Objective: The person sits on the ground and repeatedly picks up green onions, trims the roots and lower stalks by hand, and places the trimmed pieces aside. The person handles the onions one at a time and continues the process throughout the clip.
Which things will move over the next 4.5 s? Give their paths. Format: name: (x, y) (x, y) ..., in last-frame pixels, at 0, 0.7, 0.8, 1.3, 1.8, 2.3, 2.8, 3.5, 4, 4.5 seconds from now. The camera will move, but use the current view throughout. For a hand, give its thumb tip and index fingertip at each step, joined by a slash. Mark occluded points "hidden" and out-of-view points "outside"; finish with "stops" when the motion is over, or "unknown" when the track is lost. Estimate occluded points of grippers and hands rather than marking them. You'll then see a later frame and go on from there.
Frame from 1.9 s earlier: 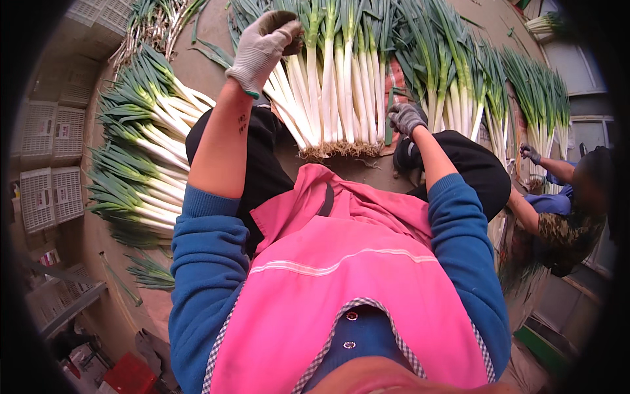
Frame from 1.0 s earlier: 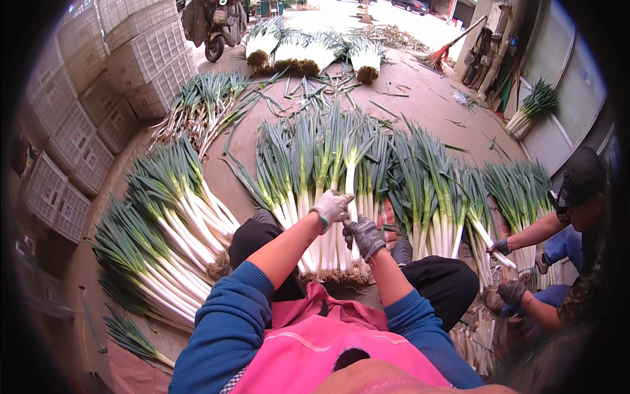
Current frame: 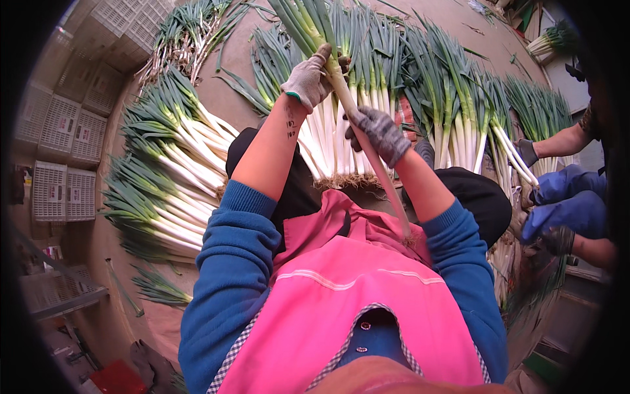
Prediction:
long green onion with slim white stalk: (336, 77) (343, 86) (342, 86) (293, 75) (299, 88) (288, 86) (261, 87) (278, 87) stops
left hand: (322, 45)/(340, 53) (341, 60)/(347, 63) (340, 61)/(346, 64) (279, 46)/(285, 48) (272, 43)/(286, 52) (256, 34)/(274, 44) (227, 46)/(235, 46) (251, 47)/(259, 51) (248, 37)/(261, 44) (252, 38)/(264, 46)
right hand: (353, 113)/(348, 121) (343, 109)/(350, 91) (341, 108)/(348, 95) (409, 219)/(411, 213) (320, 153)/(334, 124) (343, 203)/(341, 197) (401, 210)/(400, 209) (345, 181)/(351, 155) (351, 160)/(348, 173) (356, 168)/(354, 169)

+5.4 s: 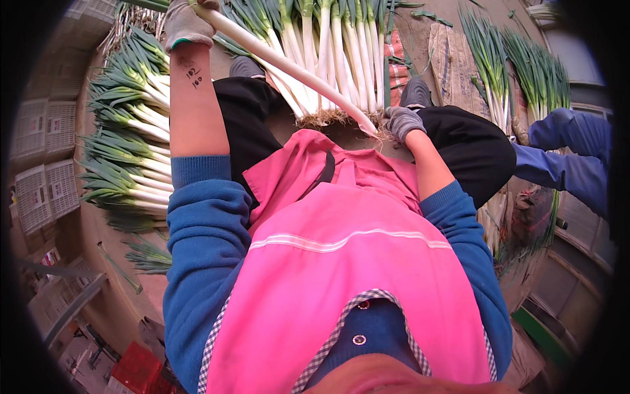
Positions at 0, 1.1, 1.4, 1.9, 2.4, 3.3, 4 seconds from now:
long green onion with slim white stalk: (219, 22) (235, 14) outside (255, 15) (295, 8) (499, 97) (500, 111)
right hand: (384, 119)/(387, 115) (338, 140)/(333, 132) (378, 156)/(383, 136) (392, 147)/(394, 136) (430, 168)/(431, 122) (498, 123)/(495, 126) (508, 116)/(511, 116)

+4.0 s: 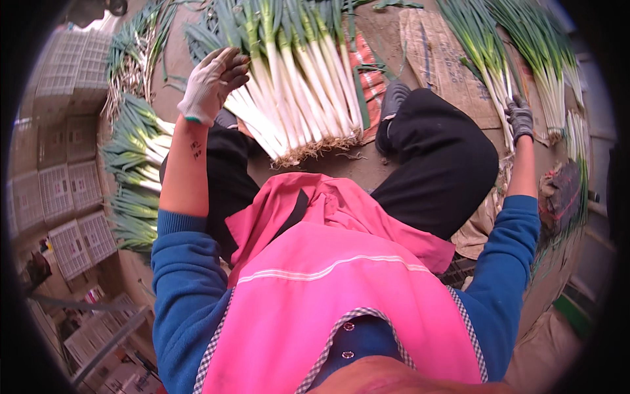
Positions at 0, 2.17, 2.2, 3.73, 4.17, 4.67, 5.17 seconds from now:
green onion with broad dark leaves: hidden (253, 65) (252, 68) (219, 113) (216, 111) (206, 109) (179, 114)
left hand: (221, 54)/(234, 49) (236, 44)/(234, 44) (234, 48)/(234, 47) (191, 86)/(194, 72) (191, 82)/(200, 75) (173, 81)/(183, 77) (155, 95)/(168, 93)
right hand: (506, 97)/(510, 95) (321, 148)/(316, 128) (319, 149)/(315, 130) (214, 121)/(222, 120) (214, 115)/(224, 117) (252, 160)/(264, 157) (282, 189)/(288, 176)

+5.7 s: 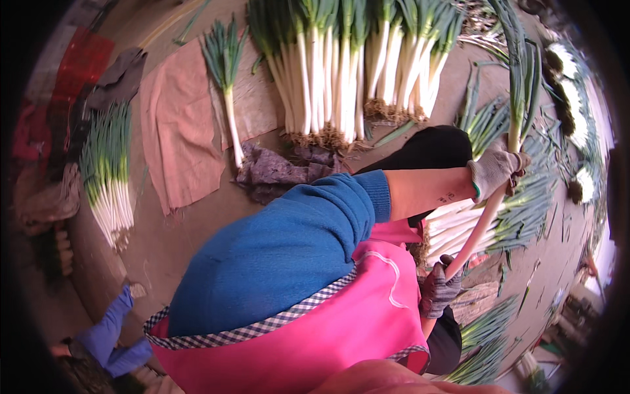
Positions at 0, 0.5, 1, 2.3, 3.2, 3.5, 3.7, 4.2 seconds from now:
green onion with broad dark leaves: (510, 163) (358, 52) (231, 68) hidden hidden hidden hidden hidden
straight green onion with small root tuft: hidden hidden hidden (492, 214) (514, 220) (515, 230) (522, 235) (533, 219)
left hand: (527, 158)/(520, 147) (356, 20)/(351, 25) (234, 60)/(239, 63) (446, 70)/(449, 66) (517, 224)/(513, 223) (516, 247)/(511, 248) (522, 253)/(516, 252) (531, 246)/(524, 241)
right hand: (440, 263)/(447, 257) (422, 245)/(419, 230) (479, 255)/(474, 250) (476, 259)/(476, 256) (478, 230)/(474, 232) (498, 260)/(483, 249) (465, 270)/(459, 268) (420, 286)/(427, 284)

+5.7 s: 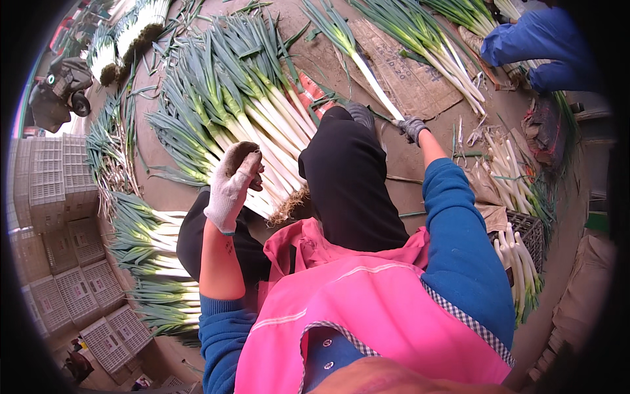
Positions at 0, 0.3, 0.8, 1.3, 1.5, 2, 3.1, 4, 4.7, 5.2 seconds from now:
thick green onion with short roots: hidden hidden hidden (246, 124) (238, 126) (224, 176) (219, 364) (248, 353) stops
thick green onion with long roots: hidden hidden hidden hidden hidden hidden hidden hidden (227, 136) (201, 185)
left hand: (253, 153)/(256, 148) (252, 165)/(252, 158) (154, 166)/(163, 158) (141, 185)/(149, 176) (142, 184)/(149, 176) (228, 129)/(234, 132) (223, 353)/(226, 352) (206, 319)/(204, 320) (151, 187)/(155, 179) (205, 133)/(210, 138)
right hand: (393, 120)/(398, 125) (418, 138)/(418, 138) (325, 34)/(319, 35) (278, 159)/(280, 145) (269, 154)/(272, 145) (270, 229)/(274, 217) (257, 234)/(249, 221) (277, 171)/(278, 165) (266, 167)/(269, 157) (268, 225)/(270, 216)

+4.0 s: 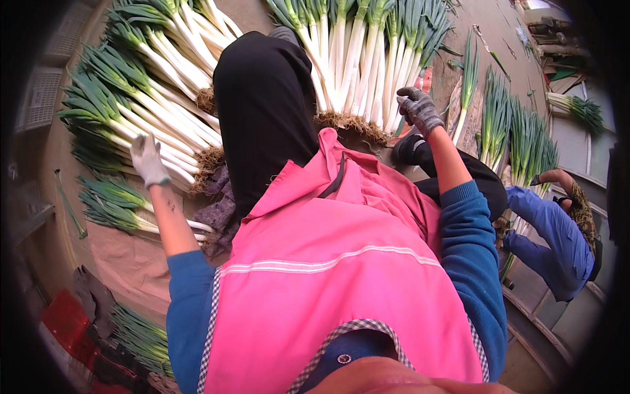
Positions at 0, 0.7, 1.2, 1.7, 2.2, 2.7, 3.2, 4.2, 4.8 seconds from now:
thick green onion with long roots: hidden (379, 34) (424, 51) (389, 11) (83, 185) (155, 208) (156, 210) hidden hidden
green onion with bushy roots: hidden hidden hidden hidden hidden hidden (355, 43) (338, 14) (354, 11)
left hand: (150, 137)/(144, 136) outside (421, 27)/(418, 32) (410, 23)/(401, 28) (101, 130)/(112, 133) (204, 219)/(202, 220) (150, 90)/(146, 85) outside/(345, 8) (381, 16)/(372, 19)
right hand: (396, 98)/(395, 95) (363, 80)/(369, 78) (405, 127)/(401, 122) (381, 153)/(384, 142) (399, 135)/(398, 126) (389, 120)/(387, 115) (368, 102)/(371, 101) (424, 102)/(387, 93) (397, 125)/(393, 117)

